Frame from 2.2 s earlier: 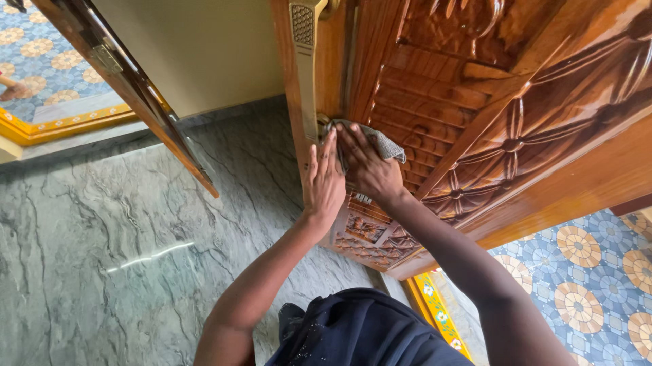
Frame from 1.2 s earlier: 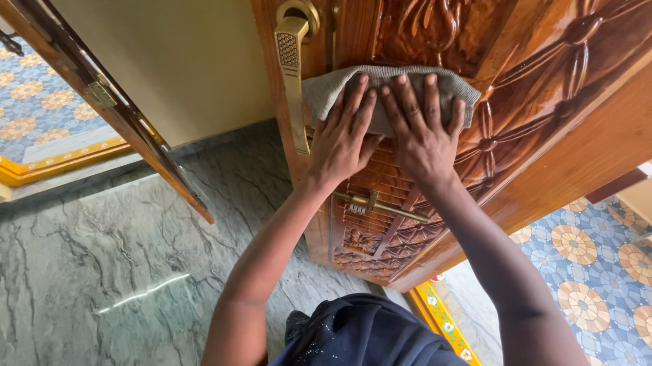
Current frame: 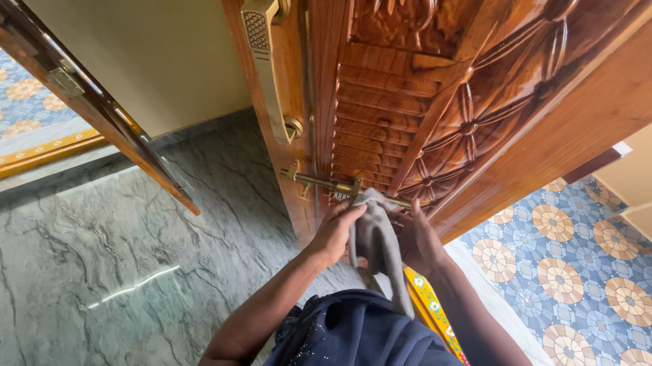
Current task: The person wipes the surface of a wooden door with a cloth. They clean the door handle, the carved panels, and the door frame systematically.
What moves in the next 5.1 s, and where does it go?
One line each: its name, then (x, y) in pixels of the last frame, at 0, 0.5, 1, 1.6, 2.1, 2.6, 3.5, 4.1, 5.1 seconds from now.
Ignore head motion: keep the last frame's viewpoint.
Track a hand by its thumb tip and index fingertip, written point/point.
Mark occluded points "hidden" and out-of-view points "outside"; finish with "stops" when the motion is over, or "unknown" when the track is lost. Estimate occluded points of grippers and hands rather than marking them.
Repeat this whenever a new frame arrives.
grey cleaning cloth: (378, 236) (368, 220) (374, 178) (384, 79) (384, 86) (369, 119) (358, 185) (499, 70) (423, 203)
left hand: (362, 209)/(373, 209) (326, 197)/(321, 192) (293, 155)/(297, 140) (368, 89)/(340, 41) (381, 138)/(364, 76) (346, 139)/(361, 120) (347, 202)/(351, 186) (474, 106)/(503, 75) (409, 225)/(416, 201)
right hand: (408, 206)/(379, 209) (418, 220)/(419, 193) (435, 180)/(438, 165) (414, 109)/(425, 76) (390, 131)/(390, 101) (373, 144)/(367, 117) (369, 204)/(359, 188) (494, 115)/(500, 79) (430, 218)/(424, 202)

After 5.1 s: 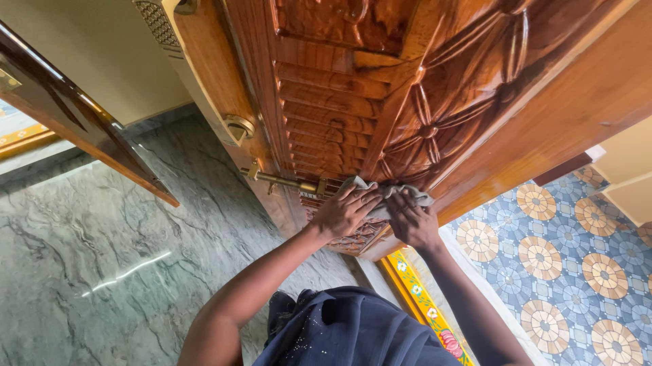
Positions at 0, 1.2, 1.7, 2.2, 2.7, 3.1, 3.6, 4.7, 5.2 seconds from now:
grey cleaning cloth: (385, 198) (508, 163) (427, 203) (360, 203) (274, 176) (241, 165) (248, 168) (212, 106) (228, 123)
left hand: (370, 221)/(377, 197) (476, 181)/(505, 163) (410, 215)/(429, 198) (339, 220)/(352, 198) (254, 191)/(265, 177) (232, 180)/(240, 162) (241, 184)/(248, 165) (223, 134)/(213, 109) (233, 170)/(233, 151)
right hand: (393, 213)/(386, 197) (490, 171)/(516, 144) (409, 219)/(437, 197) (363, 233)/(368, 199) (278, 211)/(276, 178) (255, 178)/(238, 161) (252, 186)/(241, 163) (225, 125)/(205, 108) (237, 136)/(226, 110)

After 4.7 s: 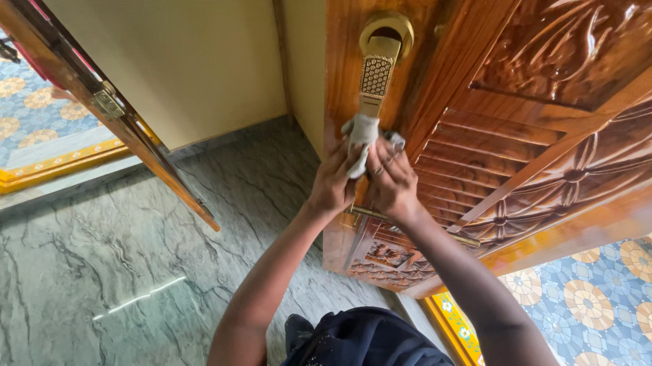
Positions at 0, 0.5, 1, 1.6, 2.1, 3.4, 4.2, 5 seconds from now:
grey cleaning cloth: (364, 138) (385, 157) (378, 110) (342, 176) (334, 84) (461, 43) (387, 176) (501, 119)
left hand: (361, 165)/(363, 141) (376, 202)/(390, 184) (374, 157)/(375, 134) (331, 181)/(327, 160) (346, 71)/(341, 32) (427, 70)/(422, 11) (389, 200)/(385, 173) (470, 150)/(504, 121)
right hand: (375, 158)/(367, 141) (391, 169)/(395, 145) (380, 125)/(375, 86) (354, 205)/(345, 194) (408, 167)/(404, 152) (534, 61)/(510, 38) (409, 206)/(400, 179) (456, 166)/(485, 125)

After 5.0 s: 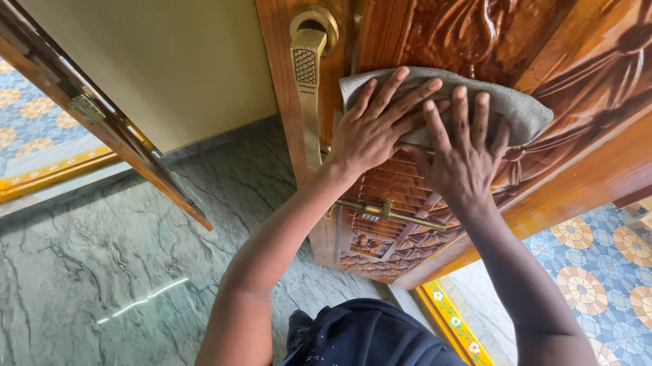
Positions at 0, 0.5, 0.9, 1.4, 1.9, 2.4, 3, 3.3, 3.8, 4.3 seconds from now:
grey cleaning cloth: (444, 104) (406, 153) (392, 193) (551, 111) (503, 179) (512, 231) outside (564, 186) (464, 240) (378, 231)
left hand: (421, 136)/(443, 106) (374, 169)/(397, 155) (376, 213)/(387, 185) (499, 134)/(531, 102) (479, 193)/(502, 173) (500, 243)/(504, 216) (633, 114)/outside (546, 200)/(581, 186) (445, 251)/(458, 238) (393, 248)/(379, 232)
right hand: (407, 151)/(430, 110) (408, 177)/(410, 154) (402, 215)/(404, 190) (554, 139)/(573, 120) (510, 197)/(510, 185) (522, 241)/(522, 227) outside (536, 207)/(556, 182) (456, 261)/(464, 239) (398, 248)/(384, 230)

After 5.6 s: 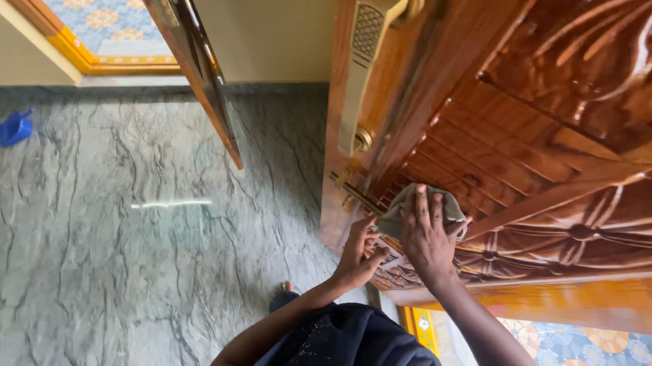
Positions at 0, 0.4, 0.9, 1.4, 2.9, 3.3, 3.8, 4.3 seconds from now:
grey cleaning cloth: (423, 208) (333, 181) (351, 153) (395, 10) outside (571, 84) outside outside
left hand: (385, 253)/(372, 218) (326, 196)/(327, 177) (334, 182)/(345, 160) (380, 39)/outside outside (516, 142)/(558, 100) outside outside
right hand: (405, 225)/(411, 195) (326, 192)/(315, 167) (351, 177)/(337, 163) (396, 50)/(429, 29) outside (586, 125)/(599, 98) outside outside

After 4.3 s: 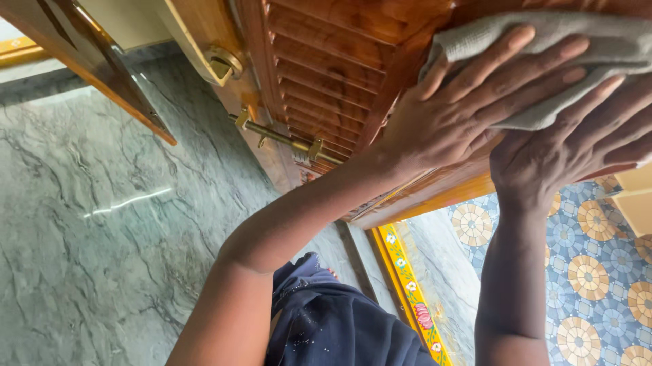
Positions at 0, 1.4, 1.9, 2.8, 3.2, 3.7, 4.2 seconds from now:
grey cleaning cloth: (550, 63) (379, 131) (397, 115) (386, 170) (399, 141) (342, 68) (243, 51)
left hand: (524, 118)/(556, 89) (358, 148)/(361, 127) (388, 129)/(388, 99) (377, 178)/(384, 167) (386, 155)/(392, 135) (333, 81)/(319, 44) (244, 64)/(216, 27)
right hand: (537, 112)/(611, 79) (373, 144)/(384, 125) (389, 139)/(405, 121) (381, 180)/(400, 171) (388, 156)/(414, 141) (315, 91)/(349, 52) (242, 89)/(236, 49)

